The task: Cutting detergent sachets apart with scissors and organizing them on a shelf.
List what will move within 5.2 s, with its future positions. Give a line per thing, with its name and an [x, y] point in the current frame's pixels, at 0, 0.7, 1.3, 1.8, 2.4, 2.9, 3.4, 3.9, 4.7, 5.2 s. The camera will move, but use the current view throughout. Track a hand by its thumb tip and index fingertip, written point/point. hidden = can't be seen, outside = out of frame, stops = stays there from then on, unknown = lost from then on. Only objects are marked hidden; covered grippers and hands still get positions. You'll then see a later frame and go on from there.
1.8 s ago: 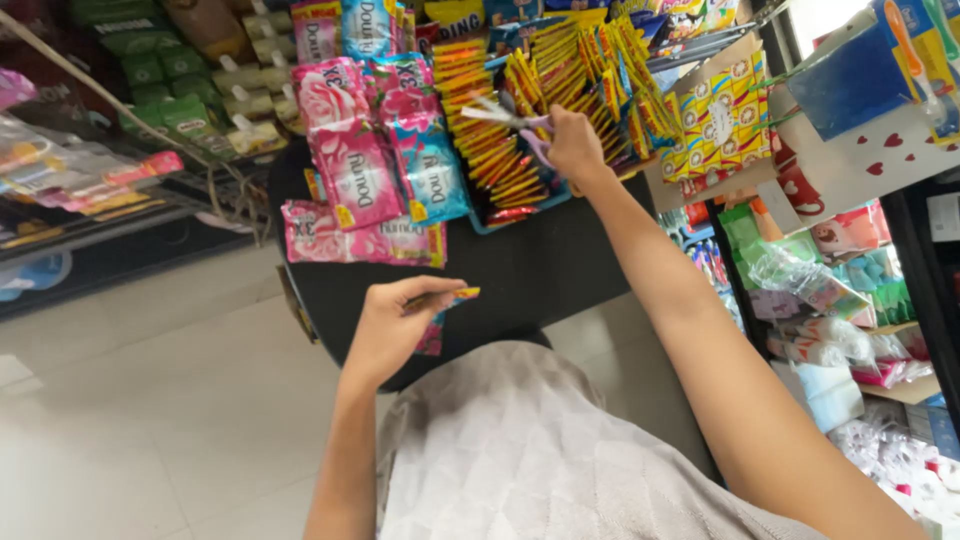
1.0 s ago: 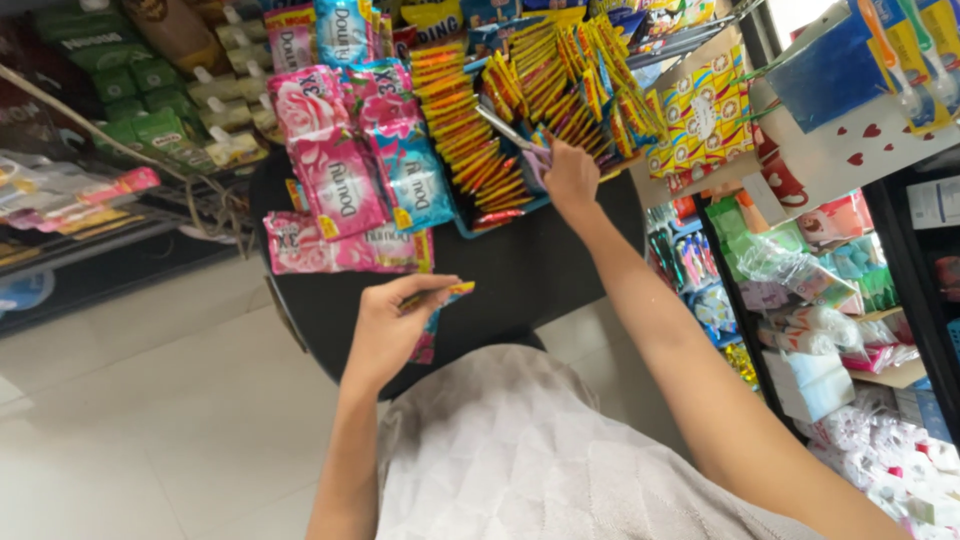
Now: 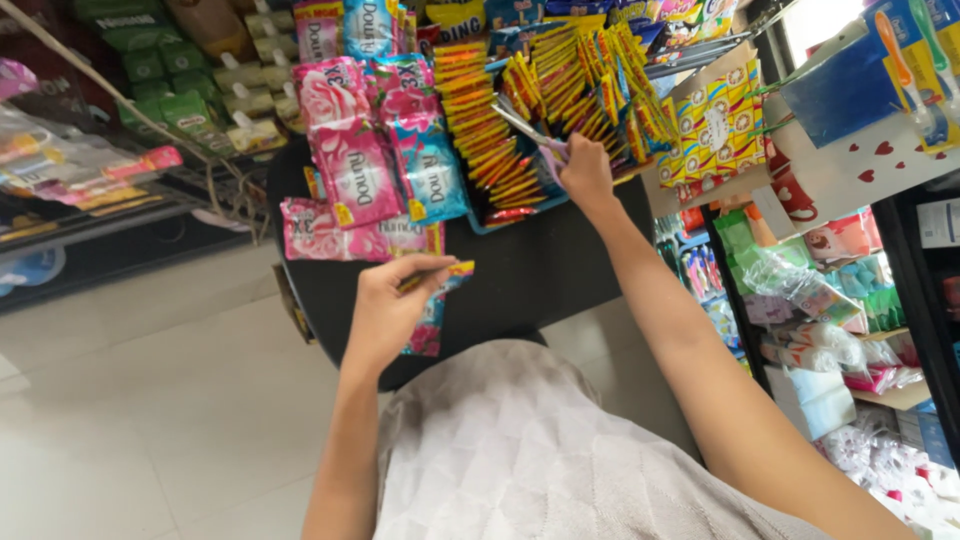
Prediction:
purple-handled scissors: [543, 139] [550, 135] [492, 213] [595, 108] [595, 294] [574, 296] [567, 296] [562, 296] [556, 297] [553, 311]
blue Downy sachet strip: [434, 303] [446, 295] [448, 284] [497, 211] [441, 275] [454, 290] [463, 295] [466, 298] [463, 300] [481, 311]
left hand: [445, 273]/[450, 261] [466, 258]/[468, 244] [460, 244]/[444, 214] [494, 298]/[468, 237] [454, 297]/[430, 213] [472, 315]/[445, 223] [481, 320]/[462, 229] [483, 325]/[464, 233] [478, 323]/[446, 226] [490, 322]/[486, 273]
right hand: [557, 160]/[567, 155] [576, 154]/[578, 148] [482, 248]/[494, 226] [540, 165]/[553, 145] [647, 341]/[612, 318] [622, 348]/[606, 324] [615, 348]/[606, 324] [611, 351]/[610, 321] [599, 347]/[609, 318] [609, 359]/[598, 329]

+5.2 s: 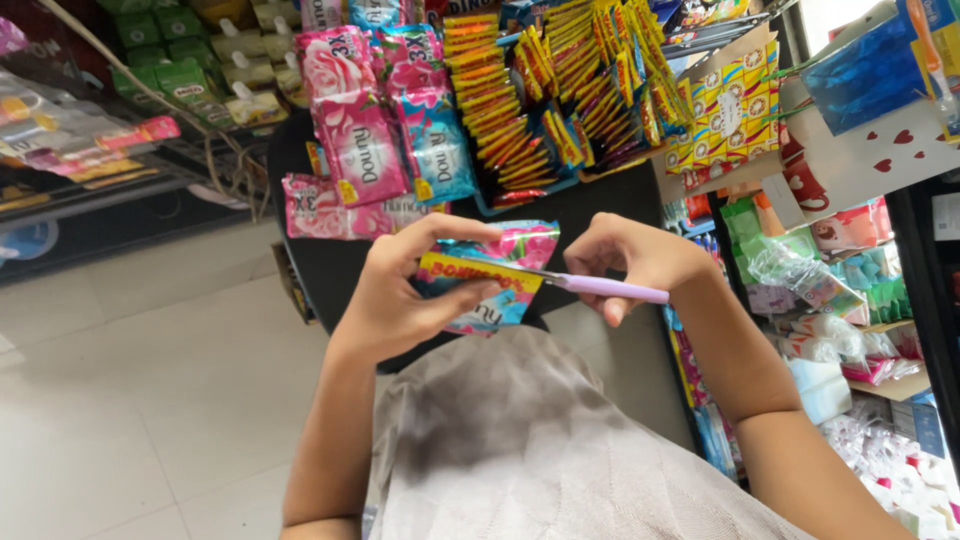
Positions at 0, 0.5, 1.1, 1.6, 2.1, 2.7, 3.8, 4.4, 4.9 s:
purple-handled scissors: [558, 280] [555, 280] [553, 280] [556, 286] [551, 283] [546, 281] [540, 284] stops
blue Downy sachet strip: [486, 274] [488, 275] [489, 275] [502, 282] [500, 281] [496, 283] [508, 286] [509, 287] [508, 303]
left hand: [494, 287]/[492, 234] [496, 288]/[494, 238] [498, 289]/[497, 242] [508, 296]/[512, 249] [506, 294]/[507, 250] [506, 295]/[504, 250] [516, 302]/[519, 258] [519, 300]/[523, 249] [519, 303]/[526, 250]
right hand: [614, 329]/[602, 302] [606, 330]/[600, 300] [603, 329]/[600, 299] [610, 332]/[590, 307] [597, 331]/[571, 302] [589, 326]/[580, 300] [579, 319]/[558, 275] [574, 324]/[561, 297] [571, 325]/[556, 297]

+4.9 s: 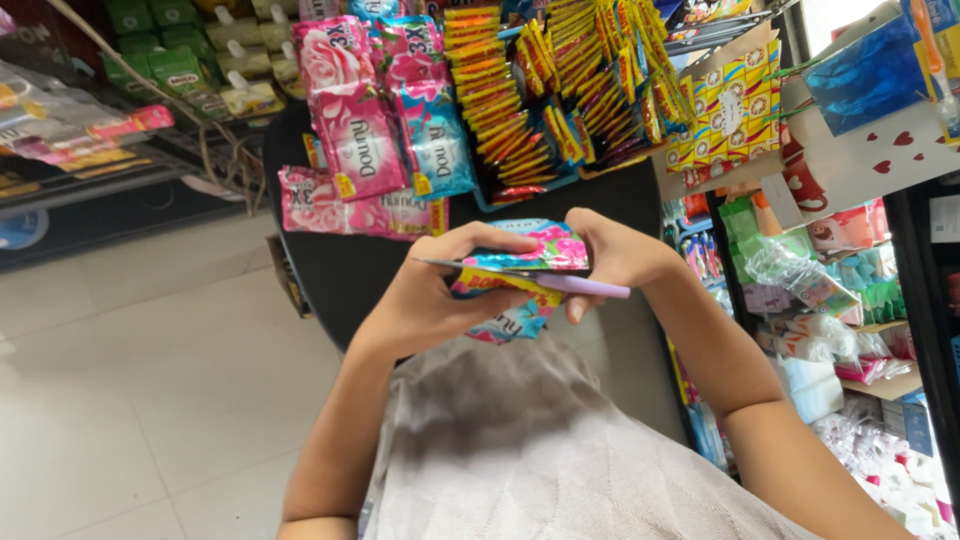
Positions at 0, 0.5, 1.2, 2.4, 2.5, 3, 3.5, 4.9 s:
purple-handled scissors: [535, 278] [552, 268] [624, 104] [580, 87] [560, 96] [563, 83] stops
blue Downy sachet strip: [510, 300] [486, 285] [494, 280] [423, 257] [424, 257] [477, 242] [541, 214] [547, 215]
single blue Downy sachet: [533, 246] [498, 232] [542, 206] [559, 125] stops
left hand: [521, 299]/[529, 246] [487, 260]/[494, 224] [502, 265]/[514, 218] [421, 238]/[418, 210] [421, 236]/[418, 210] [477, 213]/[475, 177] [561, 179]/[542, 129] [570, 166]/[523, 129]
right hand: [572, 322]/[558, 294] [589, 312]/[576, 286] [580, 164]/[592, 143] [593, 100]/[605, 94] [576, 110]/[587, 99] [584, 109]/[597, 97] [582, 115]/[592, 102] [594, 108]/[598, 97]

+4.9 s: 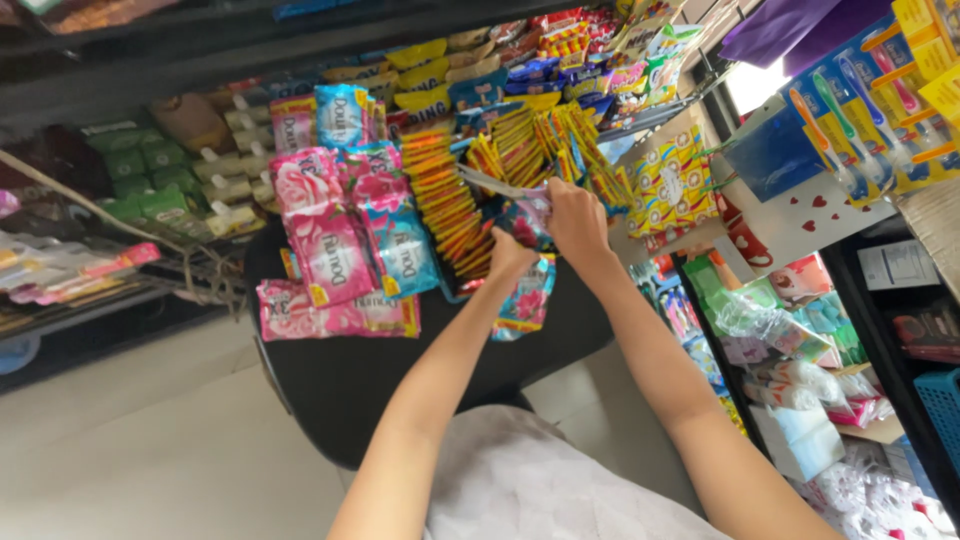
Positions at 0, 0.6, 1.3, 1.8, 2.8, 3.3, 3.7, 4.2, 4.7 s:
purple-handled scissors: [521, 195] [508, 197] [514, 193] [520, 192] [519, 189] [518, 191] [526, 186] [515, 189] [570, 135]
blue Downy sachet strip: [526, 299] [523, 289] [528, 286] [526, 294] [530, 300] [530, 298] [535, 306] [536, 295] [526, 197]
left hand: [542, 252]/[495, 222] [551, 231]/[546, 215] [563, 236]/[537, 208] [560, 245]/[511, 212] [564, 259]/[546, 215] [558, 237]/[558, 231] [562, 267]/[510, 221] [551, 265]/[542, 233] [541, 166]/[536, 156]
right hand: [552, 209]/[553, 201] [534, 209]/[536, 200] [535, 201]/[541, 196] [541, 200]/[550, 196] [529, 197]/[546, 199] [542, 198]/[547, 199] [547, 200]/[554, 196] [531, 203]/[543, 196] [549, 186]/[562, 159]

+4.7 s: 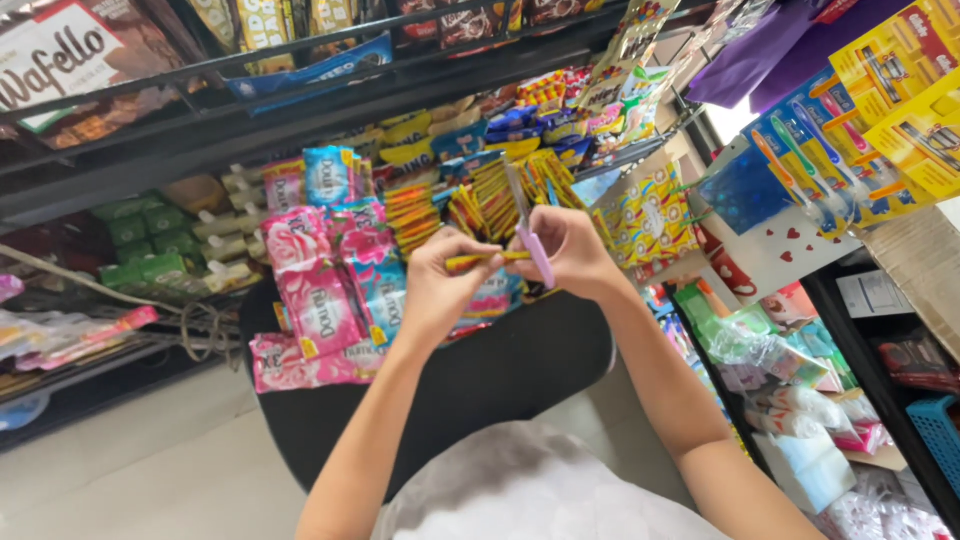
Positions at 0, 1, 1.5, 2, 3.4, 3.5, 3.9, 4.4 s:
purple-handled scissors: [526, 228] [579, 246] [588, 282] [579, 274] [574, 288] [574, 290] [571, 293] [565, 284]
blue Downy sachet strip: [489, 288] [444, 262] [456, 282] [463, 289] [471, 307] [471, 308] [479, 310] [480, 309]
left hand: [500, 261]/[495, 251] [464, 241]/[418, 144] [485, 269]/[426, 150] [497, 282]/[453, 150] [501, 306]/[472, 169] [500, 307]/[471, 169] [507, 313]/[481, 188] [511, 304]/[499, 235]
right hand: [511, 276]/[522, 249] [630, 297]/[581, 278] [663, 328]/[605, 319] [652, 324]/[607, 310] [634, 347]/[622, 315] [630, 348]/[622, 315] [635, 349]/[613, 318] [625, 338]/[607, 309]

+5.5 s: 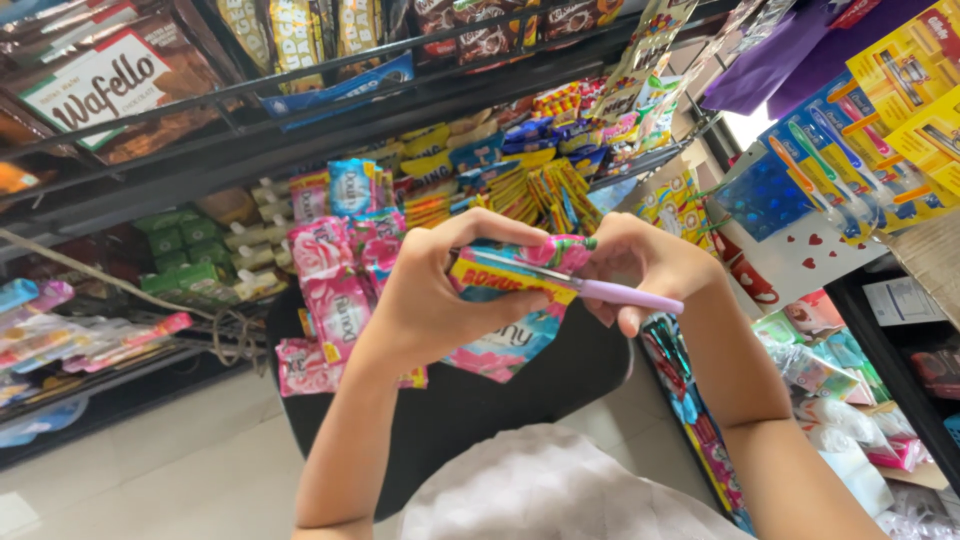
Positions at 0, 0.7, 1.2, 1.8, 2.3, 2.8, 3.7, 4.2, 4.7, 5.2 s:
purple-handled scissors: [576, 285] [575, 284] [577, 287] [574, 290] [570, 291] [594, 284] [549, 228] [503, 250] [502, 258] [490, 259]
blue Downy sachet strip: [509, 303] [511, 306] [512, 311] [522, 316] [520, 316] [470, 289] [466, 328] [467, 335] [476, 337] [508, 361]
single blue Downy sachet: hidden hidden hidden hidden hidden [495, 228] [531, 273] [512, 275] [511, 282] [505, 280]
left hand: [545, 302]/[538, 243] [544, 307]/[542, 247] [545, 314]/[546, 254] [556, 318]/[562, 261] [552, 318]/[558, 261] [488, 251]/[482, 220] [488, 281]/[483, 254] [504, 306]/[496, 295] [515, 309]/[505, 289] [538, 326]/[526, 287]
right hand: [636, 337]/[598, 308] [629, 334]/[575, 295] [621, 338]/[590, 299] [620, 338]/[589, 302] [609, 339]/[590, 304] [638, 334]/[609, 307] [543, 249]/[561, 248] [518, 270]/[527, 261] [512, 274]/[520, 268] [501, 266]/[514, 264]

